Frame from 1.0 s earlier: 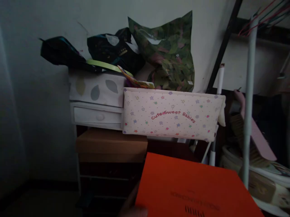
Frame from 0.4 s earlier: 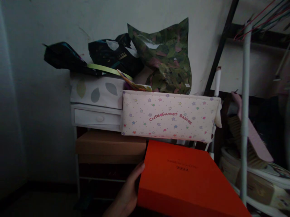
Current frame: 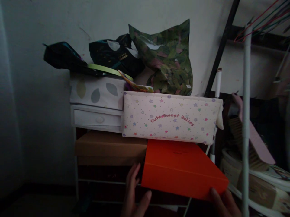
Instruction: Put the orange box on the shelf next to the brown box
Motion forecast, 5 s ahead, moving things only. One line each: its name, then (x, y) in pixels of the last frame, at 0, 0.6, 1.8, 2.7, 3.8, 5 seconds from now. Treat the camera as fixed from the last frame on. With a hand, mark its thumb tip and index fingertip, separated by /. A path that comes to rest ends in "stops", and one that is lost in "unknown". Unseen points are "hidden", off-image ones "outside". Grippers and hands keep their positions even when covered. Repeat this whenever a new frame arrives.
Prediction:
orange box: (181, 169) (178, 161) (174, 155) stops
left hand: (147, 186)/(140, 166) (159, 199)/(152, 168) (131, 192)/(128, 182) (134, 187)/(136, 171) (110, 175)/(109, 173) (128, 180)/(126, 170)
right hand: (212, 186)/(211, 181) (174, 175)/(183, 161) (141, 185)/(137, 170) (142, 173)/(147, 168) (121, 190)/(123, 172) (146, 174)/(150, 168)

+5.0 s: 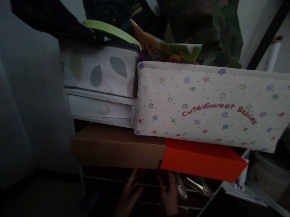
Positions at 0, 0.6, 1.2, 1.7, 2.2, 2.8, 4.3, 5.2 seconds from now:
glittery high-heeled shoe: (181, 187) (181, 187) (181, 187) (177, 179) (173, 177) (168, 176) stops
glittery high-heeled shoe: (200, 186) (200, 186) (200, 186) (200, 186) (200, 186) (200, 186) (202, 184) (181, 178)
left hand: (139, 184)/(135, 169) (138, 183)/(134, 169) (157, 202)/(162, 191) (172, 208)/(167, 178) (170, 200)/(166, 174) (173, 210)/(163, 180) (198, 202)/(193, 181) (178, 210)/(177, 181)
right hand: (160, 177)/(164, 169) (157, 180)/(160, 168) (176, 189)/(183, 176) (176, 179)/(180, 173) (173, 175)/(175, 166) (168, 176)/(171, 167) (198, 181)/(190, 181) (182, 182)/(184, 178)

